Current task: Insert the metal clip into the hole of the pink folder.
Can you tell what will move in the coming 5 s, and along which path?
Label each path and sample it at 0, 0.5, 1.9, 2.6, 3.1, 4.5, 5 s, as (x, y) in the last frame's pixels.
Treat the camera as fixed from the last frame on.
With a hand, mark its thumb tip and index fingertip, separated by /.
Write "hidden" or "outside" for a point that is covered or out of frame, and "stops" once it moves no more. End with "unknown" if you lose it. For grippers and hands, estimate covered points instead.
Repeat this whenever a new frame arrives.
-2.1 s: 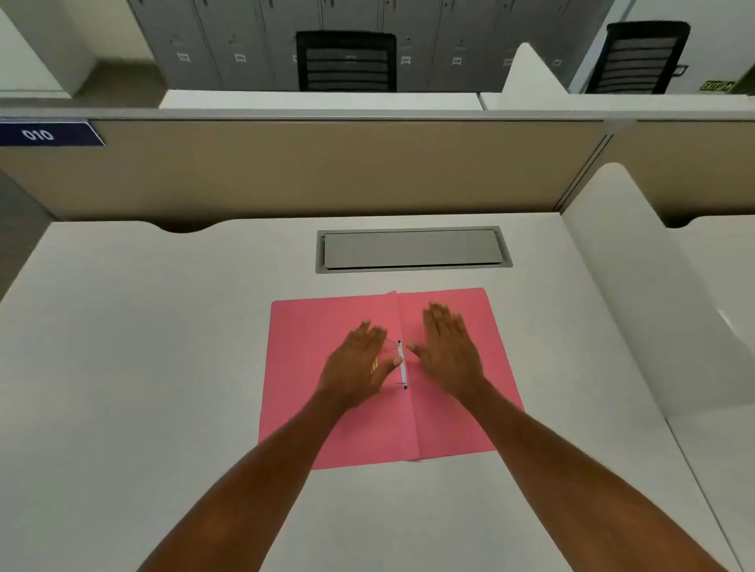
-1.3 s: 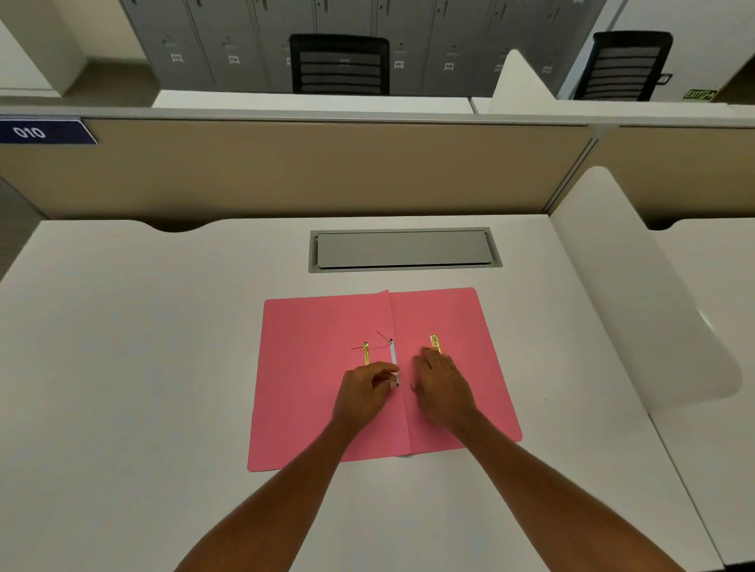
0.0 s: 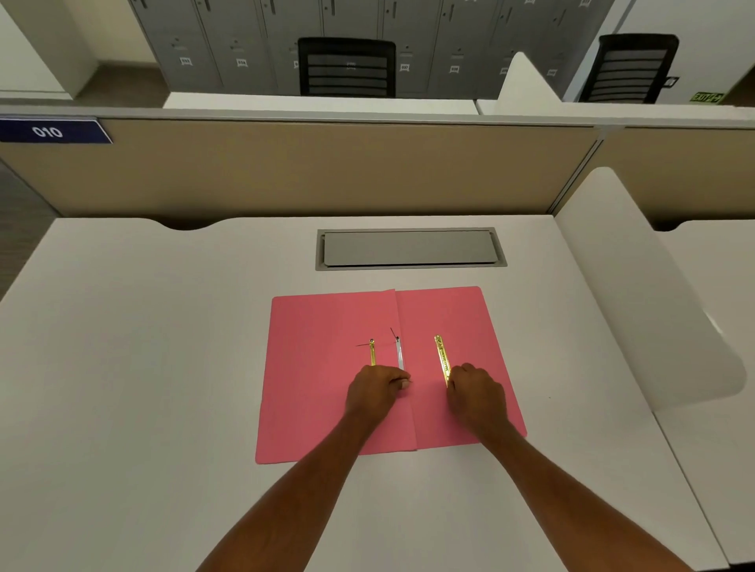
gold metal clip bar: (444, 360) (446, 363) (402, 353) (404, 355) (414, 352) stops
left hand: (402, 376)/(405, 371) (406, 374)/(405, 368) (398, 376)/(406, 377) (387, 374)/(393, 357) (385, 354)/(395, 324) (389, 368)/(407, 344) (397, 365)/(412, 347)
right hand: (457, 376)/(458, 378) (458, 381)/(461, 377) (412, 382)/(410, 374) (406, 386)/(405, 378) (409, 386)/(408, 377) (412, 393)/(408, 384) (411, 393)/(408, 384)

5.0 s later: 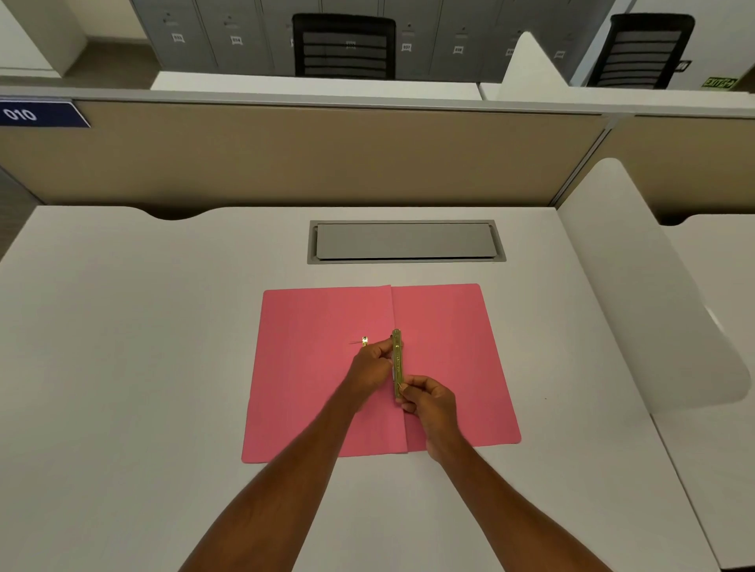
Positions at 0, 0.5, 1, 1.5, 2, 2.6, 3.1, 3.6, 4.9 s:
left hand: (390, 364)/(405, 345) (389, 363)/(402, 342) (385, 368)/(401, 341) (382, 359)/(391, 336) (389, 356)/(371, 355) (396, 356)/(371, 355) (392, 357)/(374, 354) (393, 358)/(375, 354) (392, 358)/(381, 351)
right hand: (404, 393)/(401, 384) (403, 394)/(401, 385) (403, 393)/(401, 384) (402, 390)/(401, 383) (404, 388)/(401, 382) (404, 386)/(404, 382) (403, 385)/(403, 383) (406, 376)/(406, 385) (402, 390)/(399, 388)

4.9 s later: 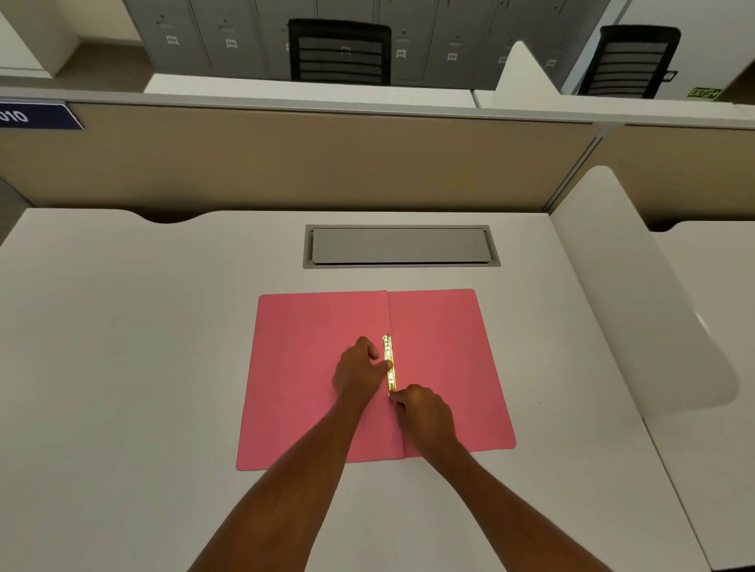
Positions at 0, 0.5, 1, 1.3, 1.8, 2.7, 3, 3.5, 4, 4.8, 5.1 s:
left hand: (388, 363)/(376, 356) (390, 373)/(390, 352) (392, 377)/(390, 350) (392, 377)/(389, 350) (392, 377)/(389, 350) (393, 379)/(386, 341) (392, 378)/(385, 342) (393, 377)/(384, 340) (394, 378)/(382, 339) (395, 377)/(383, 340) (399, 386)/(384, 339)
right hand: (397, 395)/(394, 392) (399, 396)/(394, 390) (402, 396)/(397, 396) (405, 401)/(401, 407) (392, 408)/(389, 402) (403, 337)/(397, 332) (395, 335)/(379, 325) (396, 333)/(394, 327) (391, 330)/(392, 327) (397, 332)/(397, 324) (401, 345)/(390, 324)

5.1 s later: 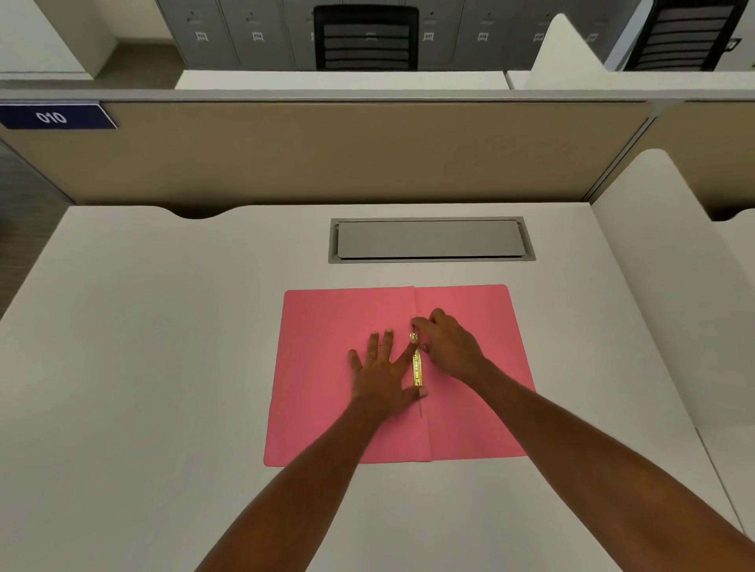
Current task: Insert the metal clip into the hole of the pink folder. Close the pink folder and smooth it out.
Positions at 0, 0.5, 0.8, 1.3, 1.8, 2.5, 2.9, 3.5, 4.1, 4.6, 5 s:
pink folder: (405, 372) (405, 372) (405, 372) (405, 372) (405, 373) (423, 373) (451, 368) (473, 365) stops
left hand: (427, 387)/(411, 337) (418, 401)/(404, 335) (375, 381)/(364, 338) (303, 424)/(280, 409) (268, 395)/(273, 411) (321, 362)/(363, 388) (413, 398)/(420, 375) (448, 441)/(442, 412) (448, 442)/(440, 413) (421, 409)/(403, 390) (433, 440)/(426, 407)
right hand: (428, 344)/(418, 321) (425, 372)/(421, 334) (418, 399)/(423, 361) (419, 404)/(424, 364) (420, 405)/(424, 365) (410, 401)/(420, 364) (447, 355)/(418, 351) (525, 360)/(506, 360) (475, 408)/(514, 367) (467, 425)/(506, 379) (469, 425)/(508, 379)

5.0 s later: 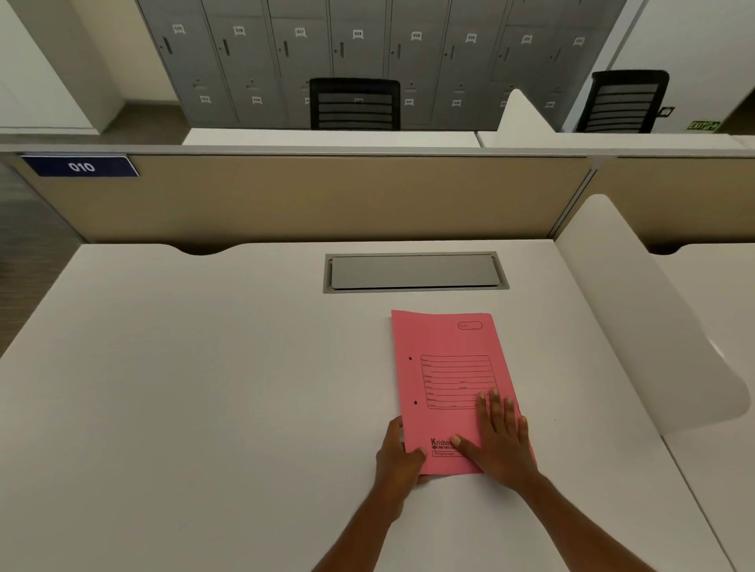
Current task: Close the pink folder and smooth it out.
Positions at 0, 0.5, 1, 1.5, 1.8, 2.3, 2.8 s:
pink folder: (455, 390) (435, 378) (377, 349) (331, 326) (308, 310) (290, 298) (291, 286)
left hand: (421, 450)/(413, 421) (393, 427)/(384, 399) (331, 408)/(318, 382) (287, 381)/(275, 359) (264, 362)/(253, 343) (245, 343)/(236, 327) (235, 334)/(232, 328)
right hand: (453, 437)/(487, 393) (453, 422)/(478, 389) (420, 404)/(425, 396) (378, 380)/(380, 382) (358, 364)/(363, 370) (336, 345)/(335, 347) (329, 335)/(331, 338)

